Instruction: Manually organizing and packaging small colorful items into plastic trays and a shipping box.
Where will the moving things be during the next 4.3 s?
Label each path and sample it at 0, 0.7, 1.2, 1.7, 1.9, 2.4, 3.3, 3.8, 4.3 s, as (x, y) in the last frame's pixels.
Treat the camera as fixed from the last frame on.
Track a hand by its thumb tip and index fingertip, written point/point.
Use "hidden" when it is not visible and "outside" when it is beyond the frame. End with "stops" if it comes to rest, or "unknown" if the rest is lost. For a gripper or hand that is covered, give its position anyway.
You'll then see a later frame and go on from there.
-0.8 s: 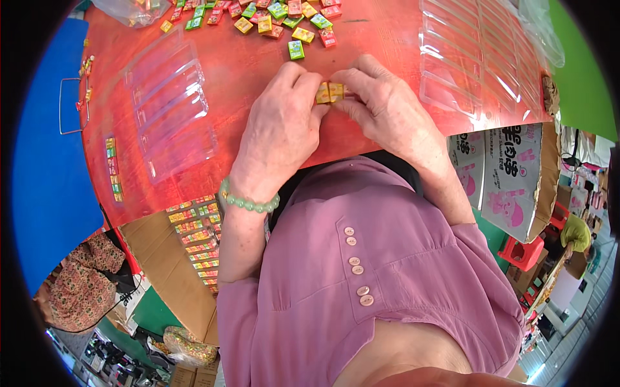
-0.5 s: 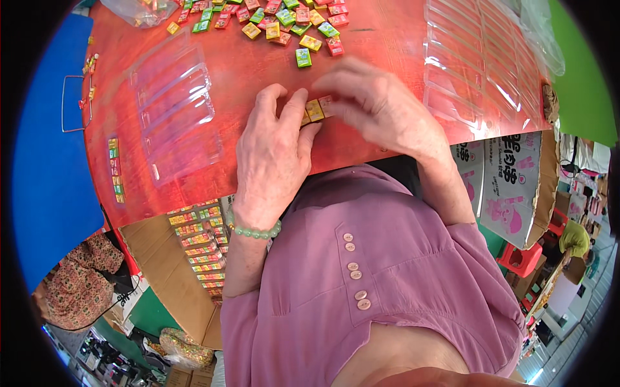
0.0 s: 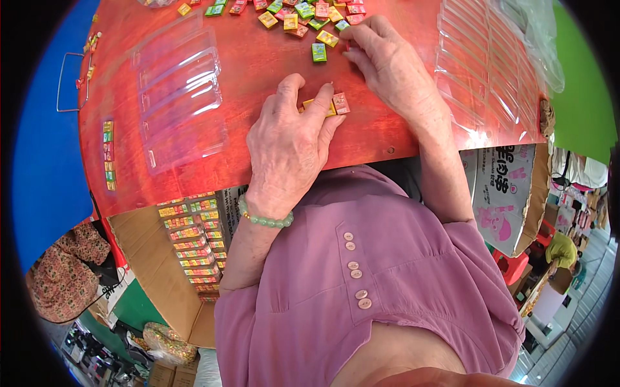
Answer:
row of yellow and pink candy boxes: (326, 106) (328, 106) (328, 106) (330, 106) (327, 107) (331, 105) (178, 147) stops
green candy box: (319, 52) (319, 52) (307, 65) (319, 60) (341, 65) (357, 99) (200, 133) stops
yellow candy box: (327, 39) (324, 61) (322, 62) (330, 60) (354, 66) (367, 98) (208, 132) (205, 136) (205, 128)
red candy box: (353, 45) (339, 60) (337, 64) (342, 61) (353, 72) (381, 99) hidden hidden (213, 123)
left hand: (336, 118)/(327, 89) (338, 116)/(327, 90) (338, 117)/(329, 90) (336, 118)/(321, 86) (335, 119)/(318, 86) (341, 116)/(334, 94) (192, 154)/(179, 134) (177, 159)/(159, 136) (201, 172)/(162, 138)
right hand: (350, 51)/(344, 31) (340, 71)/(325, 43) (321, 70)/(315, 51) (329, 66)/(331, 51) (357, 76)/(357, 60) (372, 106)/(357, 81) (216, 135)/(209, 121) (210, 153)/(207, 130) (241, 166)/(214, 122)

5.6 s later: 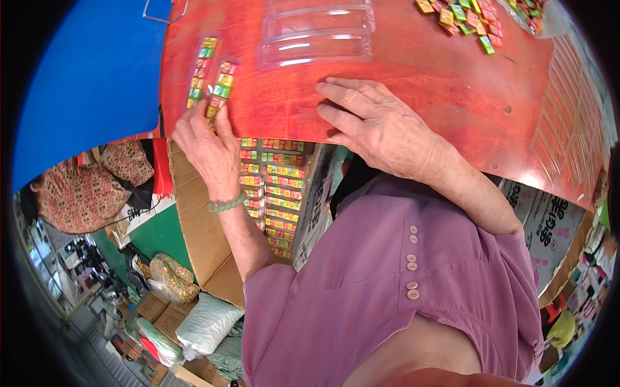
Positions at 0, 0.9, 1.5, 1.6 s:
row of yellow and pink candy boxes: (217, 102) (201, 70) hidden hidden
green candy box: (224, 81) (207, 53) hidden hidden
yellow candy box: (227, 74) (210, 47) hidden hidden
red candy box: (229, 68) (211, 41) hidden hidden
narrow clear plastic tray: (220, 92) (204, 62) (202, 49) (202, 49)
narrow plastic tray filled with candy: (201, 72) (195, 60) (190, 46) (190, 46)
left hand: (225, 108)/(206, 99) (203, 74)/(184, 75) (218, 62)/(187, 50) (233, 58)/(202, 41)
right hand: (337, 141)/(325, 109) (339, 140)/(328, 107) (458, 28)/(457, 7) (457, 30)/(456, 6)

